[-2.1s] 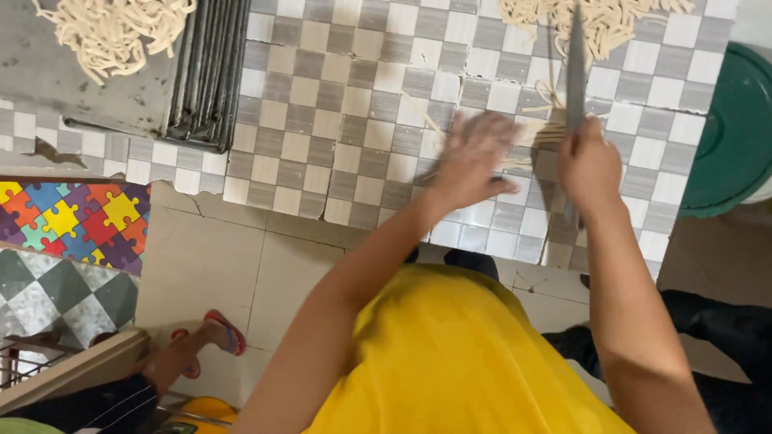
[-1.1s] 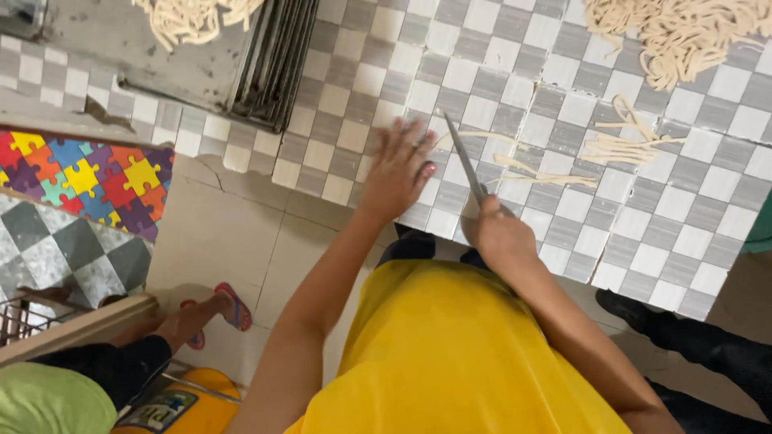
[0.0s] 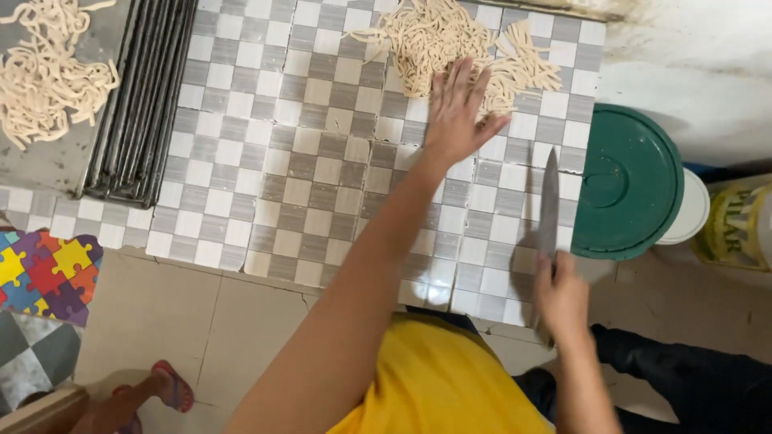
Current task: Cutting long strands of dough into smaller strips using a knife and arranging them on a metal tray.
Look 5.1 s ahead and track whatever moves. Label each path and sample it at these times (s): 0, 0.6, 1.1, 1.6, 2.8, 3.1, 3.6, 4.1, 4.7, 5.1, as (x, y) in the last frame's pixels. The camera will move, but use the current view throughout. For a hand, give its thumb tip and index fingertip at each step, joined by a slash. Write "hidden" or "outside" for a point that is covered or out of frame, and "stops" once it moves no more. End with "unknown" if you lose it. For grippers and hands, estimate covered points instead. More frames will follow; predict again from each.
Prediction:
steel kitchen knife: (548, 235) (509, 126) (565, 138) (531, 128) stops
rectangular metal tray: (51, 102) (51, 102) (51, 102) (51, 102) (51, 102) (51, 102) (51, 102) (51, 102) (91, 126) (133, 144)
large heap of cut dough strips: (449, 51) (439, 71) (451, 72) (449, 83) (423, 197) (396, 172) (398, 194) (411, 193) (348, 190) (348, 190)
small heap of cut dough strips: (51, 78) (51, 78) (51, 78) (51, 78) (51, 78) (51, 78) (51, 78) (51, 78) (51, 78) (141, 127)
left hand: (509, 116)/(487, 65) (398, 185)/(374, 164) (389, 8)/outside (444, 58)/(444, 46) (443, 190)/(425, 158) (380, 144)/(389, 108) (350, 219)/(317, 145) (367, 170)/(360, 137) (59, 207)/(68, 197) (163, 237)/(141, 213)
right hand: (544, 257)/(546, 270) (517, 146)/(523, 126) (552, 171)/(571, 149) (452, 60)/(461, 36) (414, 175)/(429, 157) (405, 125)/(403, 106) (457, 161)/(475, 153) (444, 149)/(456, 152) (371, 226)/(396, 177) (279, 236)/(262, 225)

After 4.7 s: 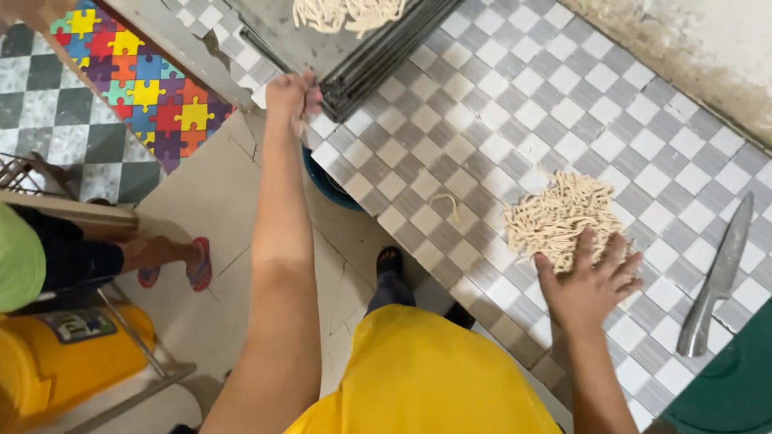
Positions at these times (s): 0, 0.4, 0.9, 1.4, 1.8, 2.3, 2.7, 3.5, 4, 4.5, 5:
rectangular metal tray: (326, 34) (334, 63) (396, 145) (489, 189) (405, 213) (406, 213) (398, 206) (452, 173) (446, 168) (451, 165) (451, 165)
large heap of cut dough strips: (564, 219) (564, 219) (607, 244) (619, 222) (619, 222) (619, 222) (619, 222) (619, 222) (619, 222) (597, 244) (585, 254)
small heap of cut dough strips: (347, 12) (359, 55) (407, 150) (486, 211) (411, 234) (409, 235) (405, 226) (452, 189) (435, 171) (428, 176) (428, 176)
left hand: (302, 86)/(312, 82) (331, 152)/(325, 123) (318, 252)/(320, 246) (389, 291)/(407, 288) (324, 299)/(345, 294) (338, 290)/(335, 289) (333, 270)/(342, 259) (416, 252)/(408, 245) (413, 259)/(402, 250) (651, 206)/(646, 166) (620, 203)/(614, 206)
right hand: (534, 257)/(597, 233) (439, 214)/(431, 196) (558, 193)/(571, 191) (666, 208)/(659, 196) (519, 108)/(520, 91) (509, 53)/(507, 45) (475, 10)/outside (460, 233)/(478, 207) (532, 196)/(549, 177) (644, 263)/(678, 256) (631, 216)/(624, 218)

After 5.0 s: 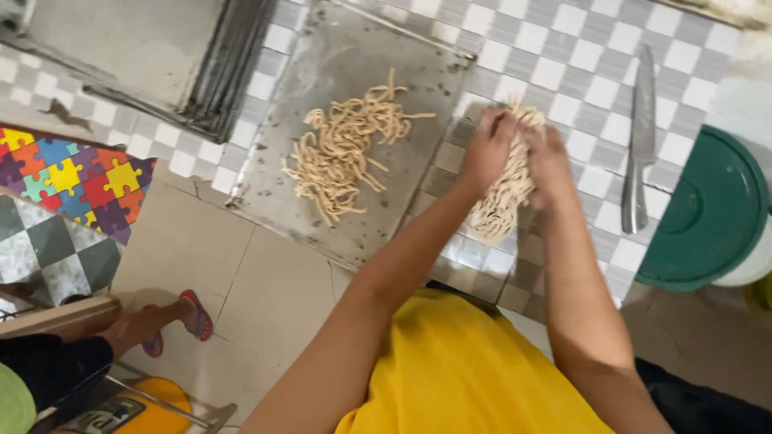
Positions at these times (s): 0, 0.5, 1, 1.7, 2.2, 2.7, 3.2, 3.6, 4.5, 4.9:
rectangular metal tray: (350, 135) (350, 135) (350, 135) (350, 135) (350, 135) (350, 135) (350, 135) (342, 137) (331, 143) (339, 138)
large heap of cut dough strips: (509, 175) (392, 75) (359, 110) (356, 113) (351, 124) (345, 127) (345, 127) (332, 134) (322, 148) (328, 141)
left hand: (510, 116)/(512, 119) (334, 18)/(339, 10) (316, 103)/(316, 76) (326, 126)/(323, 114) (372, 63)/(367, 64) (493, 187)/(485, 142) (243, 250)/(235, 257) (280, 236)/(281, 227) (275, 241)/(281, 233) (278, 239)/(289, 236)
right hand: (524, 126)/(525, 127) (392, 23)/(382, 47) (352, 111)/(353, 85) (387, 89)/(387, 77) (425, 117)/(444, 90) (444, 205)/(473, 152) (432, 151)/(435, 145) (329, 185)/(320, 171) (341, 61)/(336, 82) (310, 130)/(289, 111)

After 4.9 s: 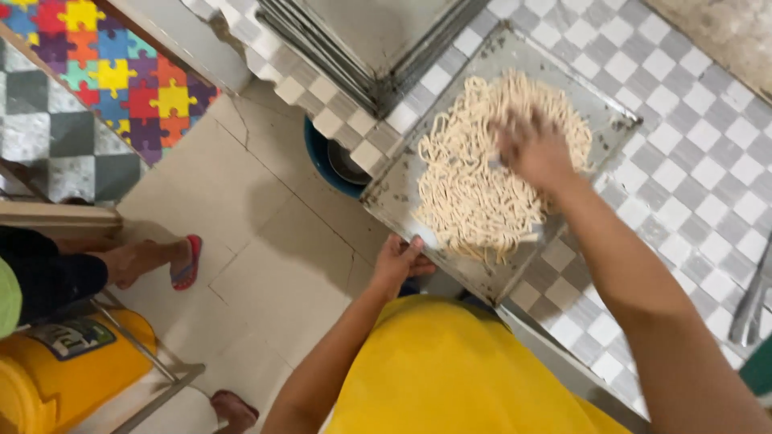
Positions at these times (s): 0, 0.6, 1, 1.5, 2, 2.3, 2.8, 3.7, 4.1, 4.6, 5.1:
rectangular metal tray: (501, 163) (504, 161) (493, 167) (500, 190) (495, 170) (500, 162) (492, 163) (518, 186) hidden hidden hidden
large heap of cut dough strips: (497, 163) (501, 159) (498, 175) (507, 188) (501, 168) (501, 156) (499, 157) (505, 209) hidden hidden hidden
left hand: (417, 239)/(413, 236) (456, 260)/(442, 241) (456, 266)/(445, 249) (483, 301)/(479, 281) (485, 295)/(478, 260) (470, 275)/(453, 246) (539, 278)/(497, 268) (556, 311)/(522, 313) outside (484, 428)/(469, 422) (432, 311)/(422, 298)
right hand: (496, 149)/(487, 124) (574, 180)/(566, 164) (556, 192)/(537, 179) (595, 136)/(587, 127) (574, 66)/(560, 87) (571, 59)/(527, 86) (563, 56)/(516, 84) (552, 128)/(521, 142) outside outside (445, 220)/(432, 206)

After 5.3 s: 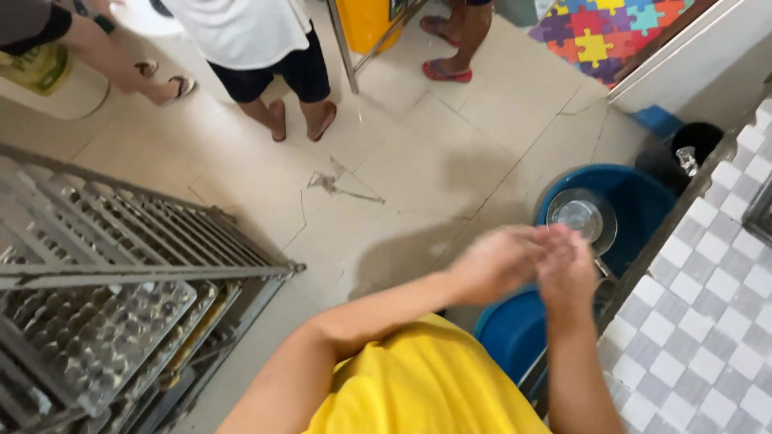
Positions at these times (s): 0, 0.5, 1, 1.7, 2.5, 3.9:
left hand: (543, 268)/(552, 262) (377, 204)/(376, 204) (329, 250)/(321, 246) (648, 373)/(665, 366) (740, 347)/(755, 336) (703, 350)/(725, 340)
right hand: (580, 237)/(555, 225) (677, 309)/(665, 293) (672, 374)/(690, 380) (680, 374)/(720, 384) outside outside

